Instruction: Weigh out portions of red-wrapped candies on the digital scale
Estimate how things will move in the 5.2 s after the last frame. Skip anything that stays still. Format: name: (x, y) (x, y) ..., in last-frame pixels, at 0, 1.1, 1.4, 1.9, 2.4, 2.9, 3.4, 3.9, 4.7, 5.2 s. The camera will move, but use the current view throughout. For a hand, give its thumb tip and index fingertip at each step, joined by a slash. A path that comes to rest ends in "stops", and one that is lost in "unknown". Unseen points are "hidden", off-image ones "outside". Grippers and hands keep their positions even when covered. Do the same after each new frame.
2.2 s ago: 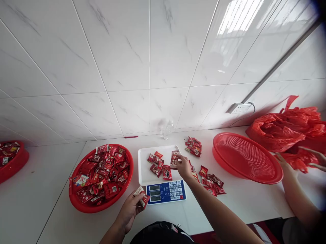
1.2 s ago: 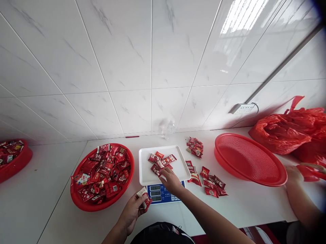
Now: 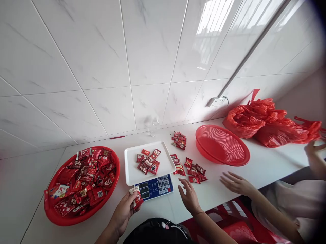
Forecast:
red and white candy packet: (135, 199) (147, 203) (139, 210) (138, 201) (141, 194) (133, 196) (135, 195) (136, 197) (140, 199) (144, 176)
long dark red candy packet: (153, 157) (153, 157) (156, 155) (160, 150) (188, 146) (215, 143) stops
small red candy packet: (154, 167) (154, 167) (154, 167) (154, 167) (154, 167) (154, 167) (154, 167) (153, 163) (215, 143) (227, 157)
handful of small red candies: (144, 161) (144, 161) (144, 161) (144, 161) (144, 161) (144, 158) (141, 161) (154, 163) (215, 143) (221, 149)
left hand: (138, 192)/(139, 190) (148, 198)/(147, 196) (141, 203)/(140, 202) (141, 195)/(140, 193) (145, 189)/(143, 187) (136, 191)/(135, 191) (138, 188)/(138, 189) (138, 192)/(138, 190) (143, 193)/(142, 191) (147, 174)/(146, 172)
right hand: (179, 185)/(177, 179) (147, 177)/(144, 160) (149, 165)/(144, 161) (161, 145)/(158, 145) (216, 138)/(207, 138) (140, 169)/(141, 154) (140, 164)/(136, 162) (153, 168)/(152, 163) (215, 135)/(216, 137) (196, 147)/(196, 146)

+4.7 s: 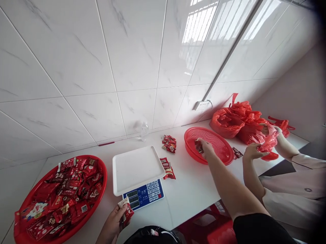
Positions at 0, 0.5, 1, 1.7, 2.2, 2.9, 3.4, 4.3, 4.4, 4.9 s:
red and white candy packet: (126, 210) (131, 184) (131, 166) stops
small red candy packet: (200, 146) (212, 158) stops
handful of small red candies: (200, 145) (206, 150) stops
red candy packet with white print: hidden hidden hidden hidden (88, 188) (124, 192) (139, 176) stops
red candy packet with yellow patch: hidden hidden hidden hidden hidden (123, 198) (130, 200) (143, 180) (142, 169) (140, 165)
small red candy with round logo: hidden hidden hidden hidden hidden (110, 192) (116, 196) (116, 201) (115, 202) (130, 198)
left hand: (130, 204)/(129, 201) (134, 182)/(134, 179) (102, 184)/(99, 183) (93, 194)/(95, 184) (88, 187)/(86, 184) (117, 191)/(119, 189) (127, 198)/(128, 193) (126, 201)/(124, 198) (125, 200)/(124, 198) (130, 201)/(132, 199)
right hand: (199, 138)/(201, 140) (183, 150)/(183, 149) (153, 193)/(151, 190) (148, 202)/(144, 200) (144, 202)/(141, 200) (130, 190)/(129, 182) (139, 177)/(143, 170) (144, 175)/(146, 176) (146, 170)/(148, 168) (132, 194)/(135, 195)

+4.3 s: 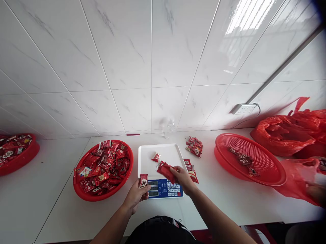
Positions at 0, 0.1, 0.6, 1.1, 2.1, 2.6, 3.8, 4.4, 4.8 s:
red candy packet with yellow patch: (167, 171) (167, 161) (165, 157) stops
small red candy with round logo: (144, 182) (143, 182) (155, 183) (151, 166) stops
plain red candy packet: hidden hidden hidden hidden hidden (138, 164) (161, 169) stops
tiny red candy: hidden hidden hidden hidden hidden hidden (166, 189) (159, 160) (159, 160)
square red candy packet: hidden hidden hidden hidden hidden (136, 174) (149, 192) (148, 193) (162, 195)
left hand: (151, 184)/(148, 182) (150, 183)/(148, 182) (155, 186)/(156, 186) (121, 170)/(122, 166) (121, 165)/(122, 165) (134, 166)/(136, 165) (152, 190)/(151, 184) (150, 191)/(150, 185) (161, 189)/(161, 184)
right hand: (169, 167)/(170, 169) (171, 163)/(172, 162) (157, 181)/(158, 183) (161, 179)/(159, 175) (160, 189)/(158, 185) (157, 180)/(154, 177) (163, 193)/(163, 193) (160, 175)/(160, 166) (160, 199)/(159, 194)

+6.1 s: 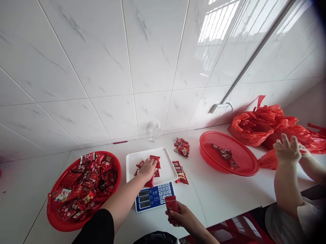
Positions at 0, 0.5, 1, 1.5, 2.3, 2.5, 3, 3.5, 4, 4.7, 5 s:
red candy packet with yellow patch: (155, 161) (156, 161) (152, 155) (152, 161) stops
square red candy packet: (172, 207) (171, 206) (170, 208) (160, 207) (130, 217) (130, 215) (132, 212) (144, 215) (150, 210) (141, 208) (114, 185)
left hand: (157, 167)/(158, 163) (156, 168)/(157, 169) (152, 158)/(153, 160) (153, 193)/(156, 193) (128, 205)/(133, 202) (128, 204)/(133, 201) (131, 200)/(135, 199) (149, 219)/(149, 212) (150, 208)/(147, 210) (143, 207)/(141, 206) (112, 187)/(113, 185)
right hand: (168, 211)/(169, 209) (167, 210)/(168, 209) (166, 211)/(167, 211) (159, 212)/(157, 211) (140, 185)/(136, 172) (144, 178)/(140, 169) (138, 173)/(137, 164) (147, 205)/(147, 205) (154, 206)/(155, 210) (143, 206)/(145, 210) (149, 207)/(150, 209)

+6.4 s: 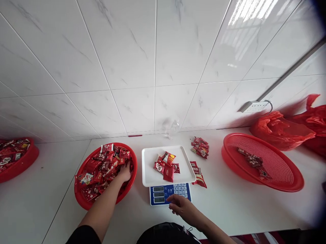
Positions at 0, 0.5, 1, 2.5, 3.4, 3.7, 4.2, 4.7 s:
slim red and white candy: hidden hidden hidden (149, 189) (128, 186) (115, 167) hidden hidden
red and gold candy: hidden hidden hidden hidden hidden hidden (121, 181) (147, 213)
right hand: (169, 204)/(167, 203) (177, 203)/(174, 201) (196, 194)/(194, 195) (196, 172)/(193, 165) (145, 207)/(145, 196) (151, 208)/(151, 202) (151, 206)/(149, 201) (149, 208)/(152, 217)

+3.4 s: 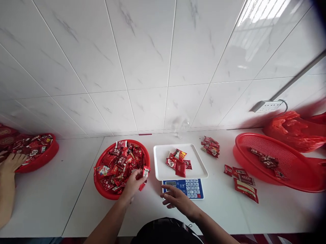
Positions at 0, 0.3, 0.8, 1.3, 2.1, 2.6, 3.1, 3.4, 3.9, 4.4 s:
slim red and white candy: (144, 176) (130, 160) hidden hidden hidden hidden hidden hidden hidden hidden
red and gold candy: hidden hidden (139, 171) (165, 199) (168, 200) (168, 196) (165, 192) (163, 188) hidden hidden
left hand: (147, 176)/(147, 174) (133, 170)/(134, 167) (143, 173)/(140, 163) (170, 199)/(169, 199) (168, 192)/(168, 200) (163, 184)/(163, 196) (162, 186)/(165, 194) (158, 183)/(162, 189) (137, 177)/(136, 167) (133, 170)/(132, 164)
right hand: (164, 193)/(161, 186) (168, 196)/(167, 192) (169, 193)/(166, 191) (168, 194)/(169, 204) (169, 187)/(172, 201) (171, 184)/(172, 199) (167, 191)/(168, 201) (168, 188)/(170, 198) (171, 193)/(174, 199) (171, 195)/(173, 200)

